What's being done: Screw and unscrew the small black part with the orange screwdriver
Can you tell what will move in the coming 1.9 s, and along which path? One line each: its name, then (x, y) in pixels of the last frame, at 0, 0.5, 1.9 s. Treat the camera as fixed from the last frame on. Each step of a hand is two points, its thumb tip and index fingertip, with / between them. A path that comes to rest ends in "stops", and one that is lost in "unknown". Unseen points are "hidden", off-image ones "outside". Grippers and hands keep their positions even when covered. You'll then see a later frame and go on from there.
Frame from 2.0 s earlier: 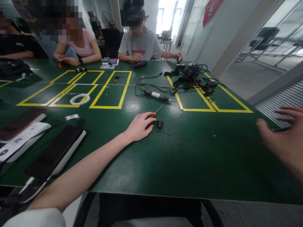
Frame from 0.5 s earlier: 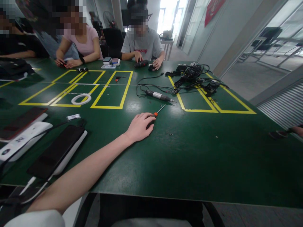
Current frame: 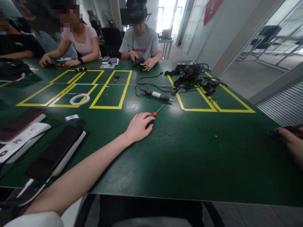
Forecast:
small black part: (272, 123) (280, 132) (280, 132)

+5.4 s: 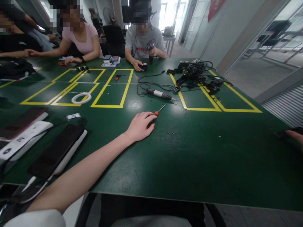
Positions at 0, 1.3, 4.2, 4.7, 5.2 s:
right hand: (275, 122)/(302, 129) (233, 125)/(231, 121) unknown

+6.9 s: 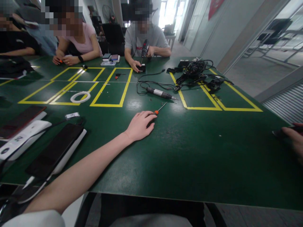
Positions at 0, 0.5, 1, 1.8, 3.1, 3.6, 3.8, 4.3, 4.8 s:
small black part: (282, 133) (283, 132) (285, 132) (291, 133) stops

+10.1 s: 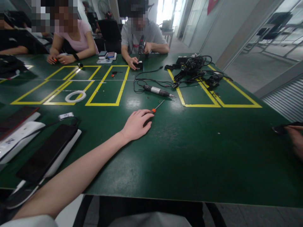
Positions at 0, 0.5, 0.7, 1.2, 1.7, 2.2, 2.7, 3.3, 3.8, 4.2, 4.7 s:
orange and black screwdriver: (153, 111) (153, 111) (153, 111) (153, 113) (151, 106) (183, 71) (176, 109) (175, 108) (182, 109) (185, 109) (187, 110)
small black part: hidden hidden hidden (222, 145) (162, 133) (162, 133) (159, 131) stops
left hand: (150, 122)/(154, 117) (149, 122)/(154, 117) (150, 122)/(153, 117) (148, 121)/(154, 111) (147, 108)/(147, 104) (157, 110)/(161, 97) (160, 140)/(164, 133) (159, 141)/(162, 133) (161, 142)/(158, 133) (161, 143)/(156, 132) (156, 139)/(161, 132)

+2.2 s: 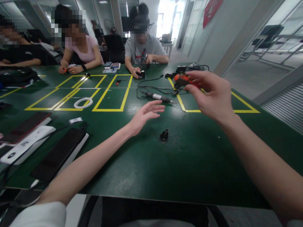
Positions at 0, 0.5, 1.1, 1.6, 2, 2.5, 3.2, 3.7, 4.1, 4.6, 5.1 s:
orange and black screwdriver: (182, 81) (177, 113) (176, 113) (182, 113) (185, 113) (187, 114) (188, 115) (188, 114) (190, 117) (185, 117) (191, 112)
left hand: (159, 115)/(163, 103) (163, 144)/(167, 137) (162, 145)/(165, 137) (164, 146)/(161, 137) (164, 147)/(159, 136) (159, 143)/(164, 136) (159, 144)/(162, 136) (159, 145)/(164, 135) stops
right hand: (183, 87)/(182, 78) (174, 115)/(174, 103) (173, 116)/(177, 107) (188, 98)/(179, 106) (191, 93)/(186, 113) (193, 86)/(182, 112) (190, 92)/(184, 120) (195, 94)/(187, 114) (198, 97)/(188, 115) (191, 100)/(186, 115) (188, 94)/(191, 117)

